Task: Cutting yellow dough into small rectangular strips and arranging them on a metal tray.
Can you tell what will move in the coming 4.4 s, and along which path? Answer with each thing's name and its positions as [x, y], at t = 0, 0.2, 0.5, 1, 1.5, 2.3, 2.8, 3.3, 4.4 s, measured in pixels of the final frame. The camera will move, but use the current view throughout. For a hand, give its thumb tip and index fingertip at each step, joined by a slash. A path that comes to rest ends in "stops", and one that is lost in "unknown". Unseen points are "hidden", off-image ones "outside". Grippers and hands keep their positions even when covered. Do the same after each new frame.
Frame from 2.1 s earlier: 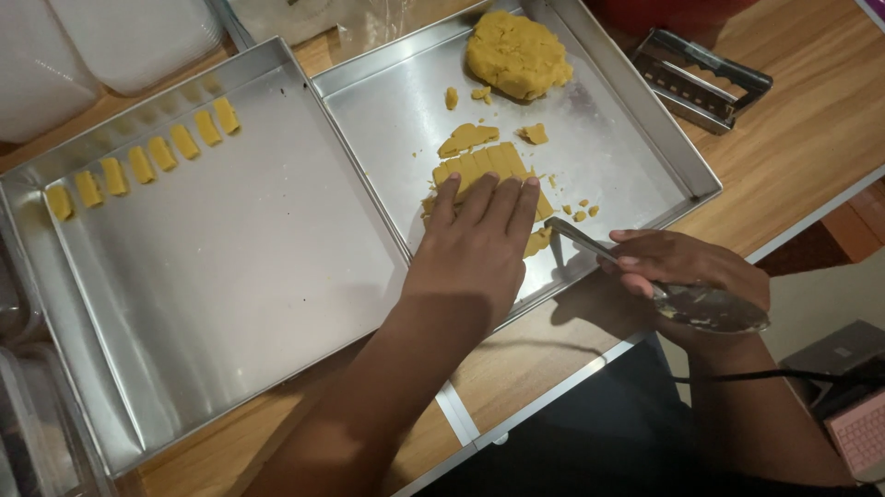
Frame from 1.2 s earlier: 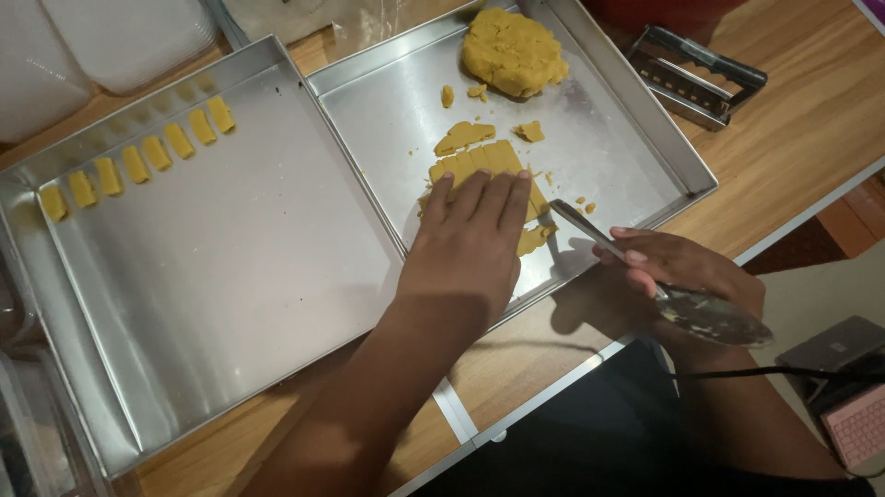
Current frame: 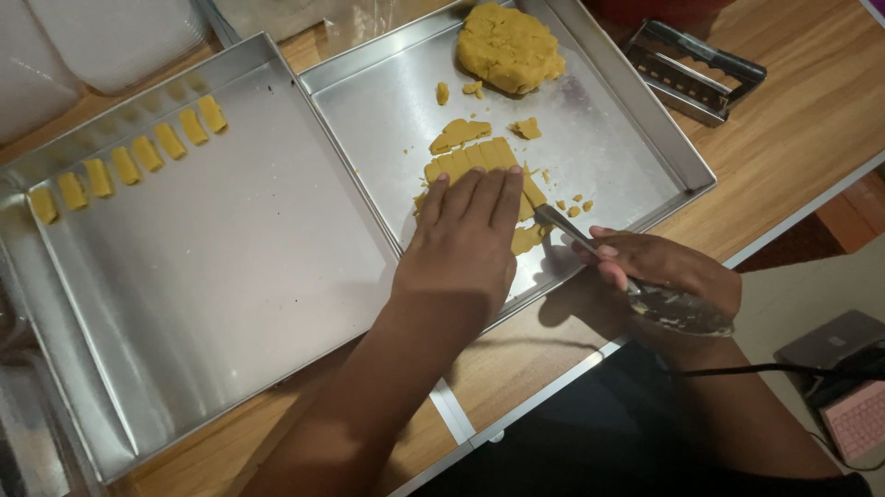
metal spoon: [629, 279] [635, 279] [639, 275] [664, 277] [709, 231] [703, 202] [693, 198] [688, 201] [675, 200]
small yellow dough strip: [532, 193] [533, 190] [533, 185] [532, 179] [532, 172] [222, 115] hidden hidden [232, 100]
left hand: [496, 246]/[515, 173] [499, 218]/[513, 163] [530, 214]/[517, 202] [519, 213]/[524, 208] [521, 178]/[517, 187] [228, 120]/[214, 112] [220, 111]/[213, 103] [238, 106]/[234, 99] [278, 132]/[276, 85]
right hand: [627, 288]/[608, 261] [608, 285]/[615, 253] [613, 277]/[621, 256] [657, 325]/[645, 253] [680, 218]/[680, 209] [694, 183]/[684, 196] [678, 182]/[676, 194] [676, 187]/[671, 193] [670, 195]/[661, 188]

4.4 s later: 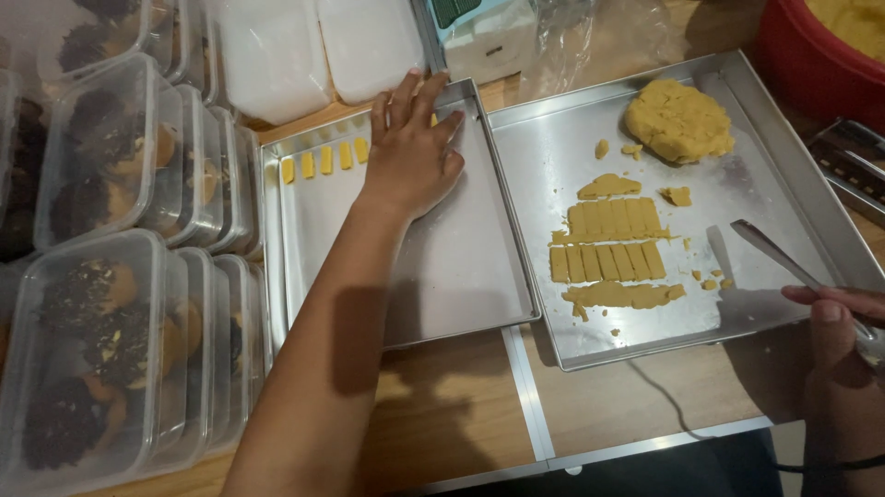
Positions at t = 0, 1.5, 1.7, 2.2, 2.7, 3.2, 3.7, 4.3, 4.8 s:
metal spoon: [832, 302] [836, 310] [834, 310] [834, 311] [828, 306] [825, 306] [822, 306] stops
left hand: [455, 154]/[463, 118] [465, 152]/[462, 160] [468, 167]/[471, 179] [458, 158]/[481, 143] [455, 218]/[491, 182] [467, 217]/[477, 199] [475, 391]/[476, 373] [508, 443]/[504, 427] [443, 227]/[445, 250]
right hand: [827, 295]/[818, 286] [814, 287]/[814, 298] [810, 287]/[812, 298] [800, 287]/[800, 294] [804, 293]/[796, 300] [797, 290]/[788, 301] [796, 292]/[781, 296] [747, 311]/[819, 290] [797, 293]/[786, 289]

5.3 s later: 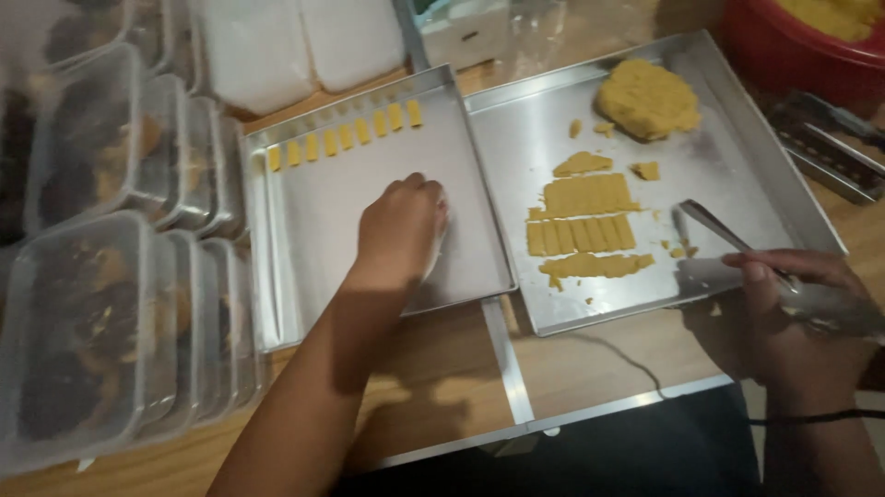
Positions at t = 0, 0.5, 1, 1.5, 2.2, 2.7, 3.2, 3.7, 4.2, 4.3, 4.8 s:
metal spoon: [781, 275] [780, 276] [785, 276] [813, 288] [585, 188] [506, 162] [526, 156] [557, 187] [574, 193] [575, 194] [583, 197]
long ragged dough scrap: [595, 265] [595, 265] [595, 265] [595, 265] [595, 265] [595, 265] hidden hidden hidden hidden [623, 263]
left hand: [432, 210]/[433, 222] [488, 439]/[492, 466] [547, 416]/[540, 407] [611, 263]/[622, 261] [583, 172]/[631, 208] [508, 140]/[541, 181] [530, 157]/[555, 202] [567, 183]/[560, 224] [584, 189]/[576, 224] [584, 192]/[578, 222] [592, 198]/[584, 219]
right hand: [754, 255]/[745, 266] [753, 255]/[746, 264] [754, 255]/[753, 261] [791, 276]/[780, 265] [596, 214]/[584, 199] [607, 267]/[595, 258] [563, 290]/[563, 297] [569, 346]/[575, 303] [566, 347]/[572, 293] [568, 347]/[571, 291] [592, 348]/[586, 300]

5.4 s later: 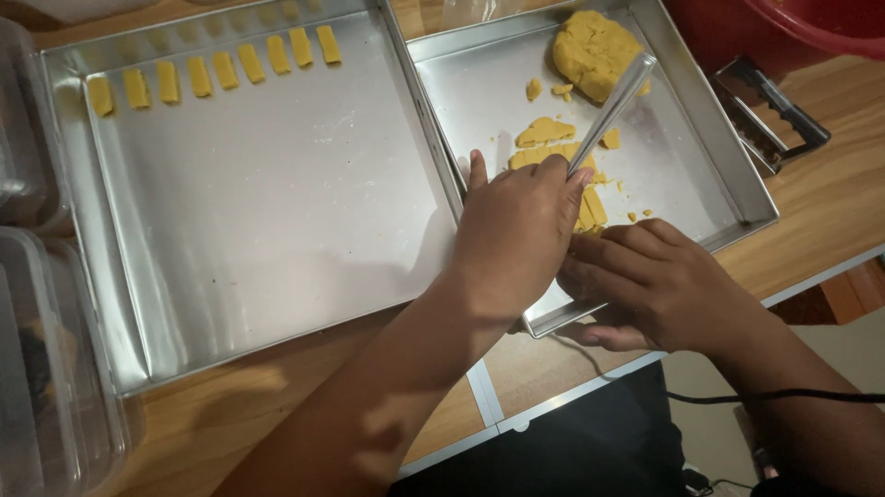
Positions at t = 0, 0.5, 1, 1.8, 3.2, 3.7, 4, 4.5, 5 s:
long ragged dough scrap: [592, 248] [594, 256] [605, 256] [598, 261] [585, 273] [584, 271] [587, 268] [576, 282] hidden
right hand: [573, 334]/[563, 268] [584, 329]/[582, 270] [623, 310]/[627, 234] [653, 276]/[655, 223] [618, 307]/[615, 239] [620, 307]/[609, 238] [620, 280]/[624, 235] [576, 317]/[599, 258] [556, 334]/[576, 298]

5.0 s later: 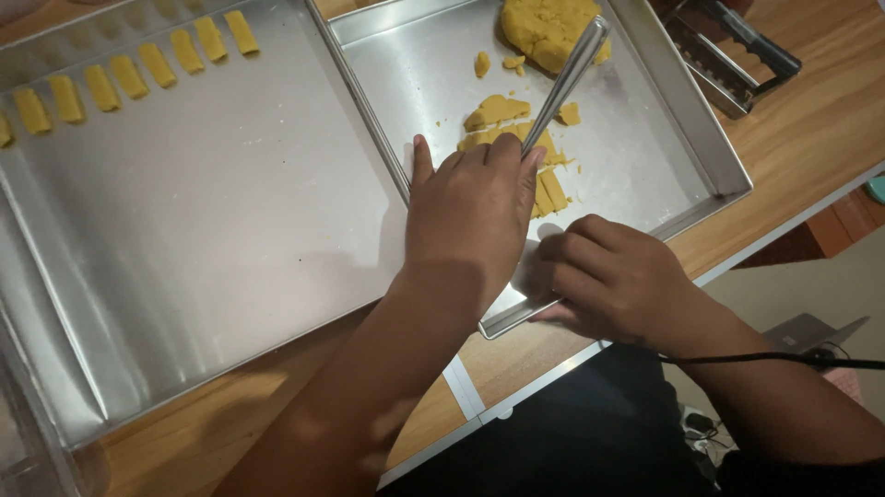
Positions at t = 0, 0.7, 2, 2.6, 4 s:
metal spoon: [526, 152] [441, 85] [441, 88] [412, 84] [423, 86]
left hand: [534, 158]/[512, 175] [452, 74]/[482, 138] [451, 78]/[480, 141] [417, 67]/[457, 125] [420, 67]/[468, 128]
right hand: [523, 319]/[542, 278] [534, 317]/[547, 290] [533, 83]/[504, 69] [525, 100]/[490, 54] [485, 112]/[480, 100]

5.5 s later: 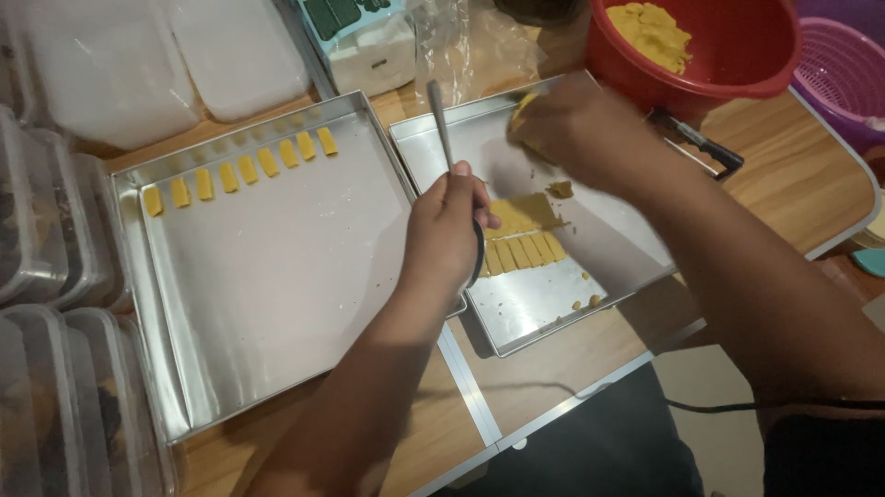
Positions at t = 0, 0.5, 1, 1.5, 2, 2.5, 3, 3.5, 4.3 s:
metal spoon: [455, 179] [447, 177] [446, 176] [450, 177] [451, 175] [443, 174] [476, 178] [520, 204] [694, 286]
left hand: [459, 166]/[483, 206] [447, 164]/[482, 200] [447, 166]/[482, 200] [451, 164]/[486, 200] [455, 162]/[482, 202] [447, 160]/[476, 198] [482, 163]/[534, 164] [517, 187]/[550, 173] [541, 256]/[561, 226]
right hand: [518, 136]/[523, 151] [526, 182]/[507, 187] [573, 194]/[549, 196] [590, 160]/[581, 152] [562, 150]/[547, 124] [526, 197]/[506, 186] [579, 184]/[615, 193] [566, 254]/[587, 194] [719, 306]/[747, 303]

